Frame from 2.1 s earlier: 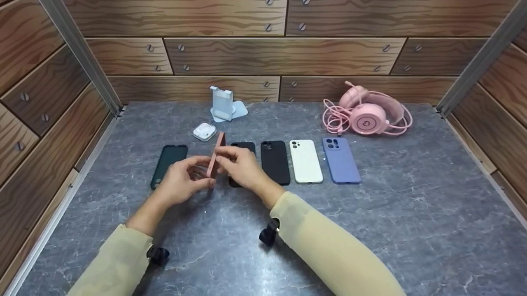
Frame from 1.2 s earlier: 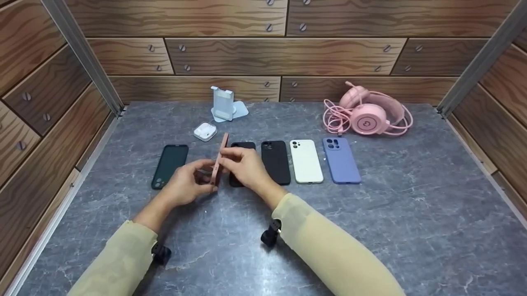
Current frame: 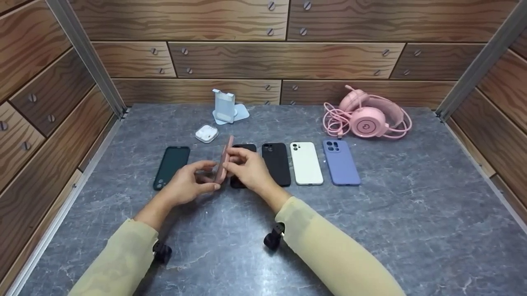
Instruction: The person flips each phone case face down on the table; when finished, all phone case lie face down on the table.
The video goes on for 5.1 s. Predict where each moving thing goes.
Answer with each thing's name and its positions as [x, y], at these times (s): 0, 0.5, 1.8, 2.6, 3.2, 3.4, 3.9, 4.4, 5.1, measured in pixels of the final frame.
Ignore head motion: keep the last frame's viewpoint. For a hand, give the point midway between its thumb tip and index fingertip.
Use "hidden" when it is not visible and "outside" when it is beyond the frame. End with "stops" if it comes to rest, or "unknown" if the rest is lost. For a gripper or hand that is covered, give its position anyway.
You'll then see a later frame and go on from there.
pink phone case: [225, 160] [226, 159] [216, 159] [212, 161] [212, 163] [212, 164] stops
left hand: [227, 178] [228, 176] [218, 174] [214, 173] [215, 175] [215, 176] [217, 178] [217, 180] [181, 168]
right hand: [234, 161] [236, 161] [235, 163] [230, 170] [229, 174] [229, 175] [230, 176] [231, 177] [211, 171]

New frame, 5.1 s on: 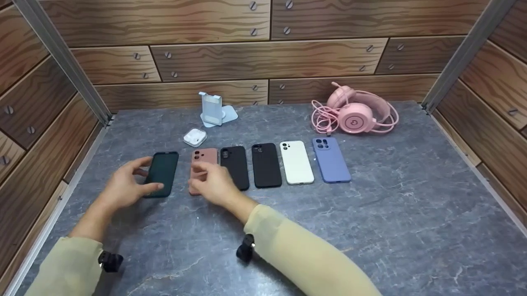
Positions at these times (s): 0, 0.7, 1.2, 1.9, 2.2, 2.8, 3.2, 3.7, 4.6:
right hand: [201, 175] [177, 191] [180, 189] [181, 188] [182, 187] [180, 189] [179, 191] [179, 188] [180, 171]

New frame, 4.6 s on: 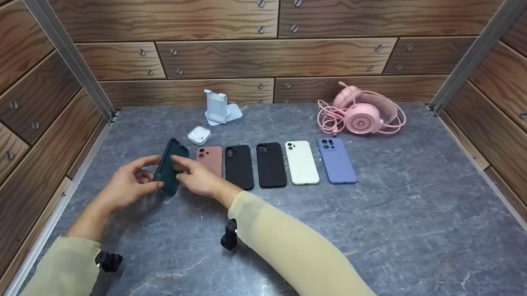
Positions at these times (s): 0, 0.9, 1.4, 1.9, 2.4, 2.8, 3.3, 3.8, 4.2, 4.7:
dark green phone case: [170, 167] [174, 168] [176, 166] [179, 165] [180, 166] [180, 166] [183, 167] [180, 169] stops
left hand: [172, 174] [178, 174] [182, 177] [186, 181] [187, 183] stops
right hand: [184, 169] [185, 169] [189, 166] [193, 164] [195, 164] [195, 165] [196, 165] [199, 169] [198, 172] [202, 175]

